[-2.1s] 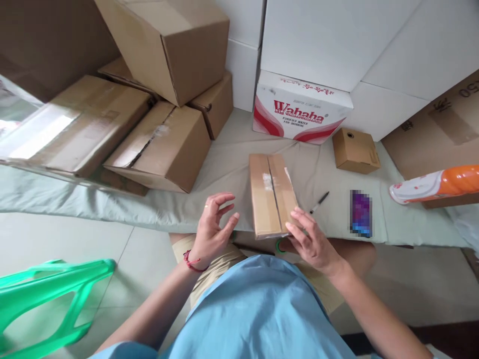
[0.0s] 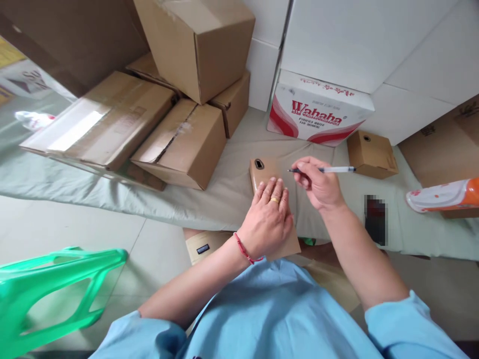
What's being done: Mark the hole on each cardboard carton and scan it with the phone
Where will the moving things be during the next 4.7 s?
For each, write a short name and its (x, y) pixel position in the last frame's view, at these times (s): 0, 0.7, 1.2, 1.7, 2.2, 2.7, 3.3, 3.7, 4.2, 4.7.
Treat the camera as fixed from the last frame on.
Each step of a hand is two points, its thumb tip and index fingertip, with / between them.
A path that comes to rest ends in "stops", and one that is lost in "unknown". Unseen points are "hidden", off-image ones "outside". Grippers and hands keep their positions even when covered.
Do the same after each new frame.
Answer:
black and white pen: (323, 170) (285, 149) (283, 148) (284, 148) (277, 150) (278, 150) (277, 150) (284, 149) (278, 150) (309, 156)
right hand: (293, 162)/(293, 165) (267, 149)/(268, 157) (265, 151)/(267, 161) (265, 153)/(268, 163) (259, 155)/(260, 163) (260, 156)/(261, 164) (260, 158)/(263, 167) (267, 152)/(266, 159) (260, 154)/(259, 161) (290, 153)/(288, 153)

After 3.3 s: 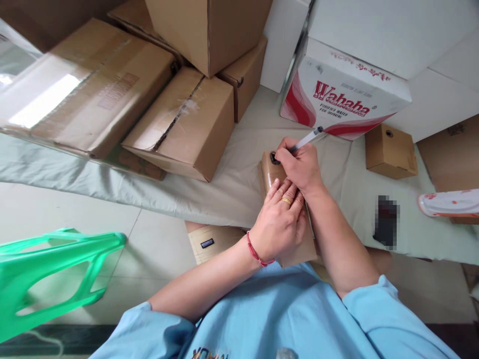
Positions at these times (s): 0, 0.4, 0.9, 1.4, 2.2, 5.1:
long taped cardboard carton: (286, 204) (287, 205) (287, 206) (288, 206) (101, 72) (101, 72)
black and white pen: (301, 144) (307, 143) (301, 143) (334, 153) (358, 214) (363, 211)
left hand: (302, 211)/(306, 193) (302, 211)/(307, 192) (303, 211)/(307, 192) (301, 212)/(308, 192) (259, 204)/(264, 205) (203, 231)/(203, 227)
right hand: (279, 151)/(282, 162) (286, 144)/(284, 153) (279, 146)/(276, 154) (312, 147)/(309, 147) (349, 223)/(348, 211) unknown

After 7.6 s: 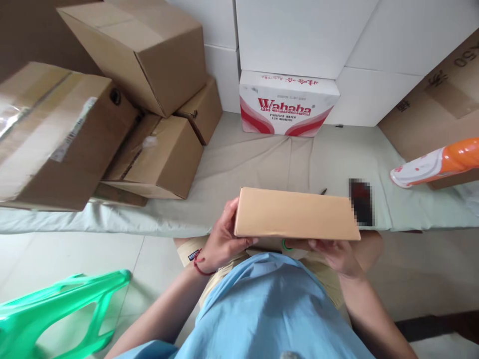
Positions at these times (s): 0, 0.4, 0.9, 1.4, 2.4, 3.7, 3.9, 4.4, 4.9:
small flat cardboard carton: (296, 215) (301, 210) (286, 203) (298, 201) (281, 208) (269, 201) stops
black and white pen: (323, 192) (323, 192) (323, 192) (323, 192) (323, 192) (311, 200) (326, 188) (303, 177) (305, 181)
left hand: (260, 239)/(250, 199) (257, 240)/(253, 196) (258, 207)/(260, 199) (236, 201)/(260, 223) unknown
right hand: (312, 241)/(310, 225) (323, 233)/(318, 220) (337, 238)/(329, 200) (331, 216)/(337, 200) (329, 216)/(316, 218) (321, 197)/(317, 197) (333, 193)/(335, 192) (287, 177)/(288, 177) (289, 181)/(288, 186)

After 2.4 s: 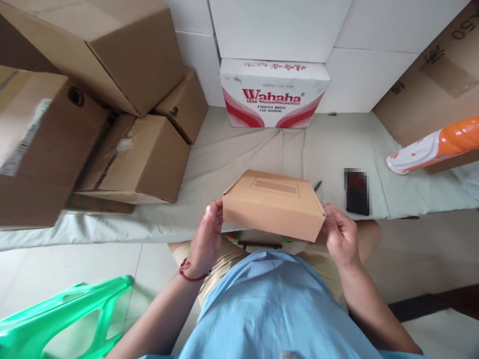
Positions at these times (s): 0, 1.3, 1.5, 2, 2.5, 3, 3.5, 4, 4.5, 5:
small flat cardboard carton: (274, 204) (261, 198) stops
black and white pen: (317, 186) (305, 194) (320, 180) (292, 170) (293, 174) (293, 174) (292, 173) (295, 173) (295, 174) (290, 177)
right hand: (323, 210)/(310, 213) (316, 190)/(312, 190) (328, 185)/(330, 184) (279, 173)/(280, 172) (281, 176)/(280, 182) (281, 175)/(280, 181) (282, 173)/(281, 178) (287, 172)/(285, 176) (290, 172)/(289, 178) (285, 176)/(284, 183)

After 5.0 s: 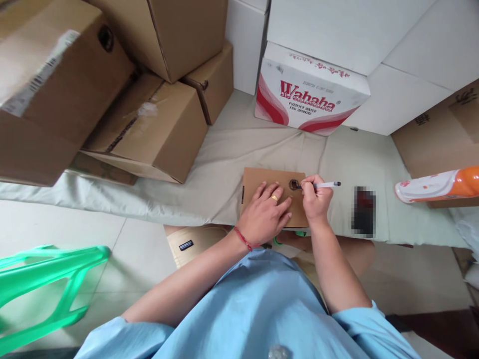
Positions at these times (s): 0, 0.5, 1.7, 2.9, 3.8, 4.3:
black and white pen: (319, 185) (319, 185) (330, 206) stops
black smartphone: (364, 210) (364, 210) (365, 209) (305, 211) (302, 209) (360, 221)
left hand: (291, 212)/(291, 198) (291, 212)/(291, 199) (287, 213)/(283, 204) (280, 208)/(278, 208) stops
right hand: (305, 182)/(302, 188) (305, 181)/(302, 188) (345, 217)/(375, 218) (289, 221)/(311, 206) (285, 219)/(312, 207) (343, 223)/(366, 224)

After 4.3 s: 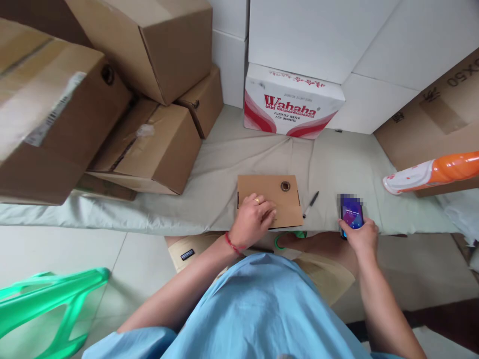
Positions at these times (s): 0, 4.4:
long taped cardboard carton: (51, 115) (217, 189)
left hand: (272, 210)/(274, 211) (211, 251)/(187, 213)
right hand: (337, 219)/(359, 218) (338, 216)/(332, 210)

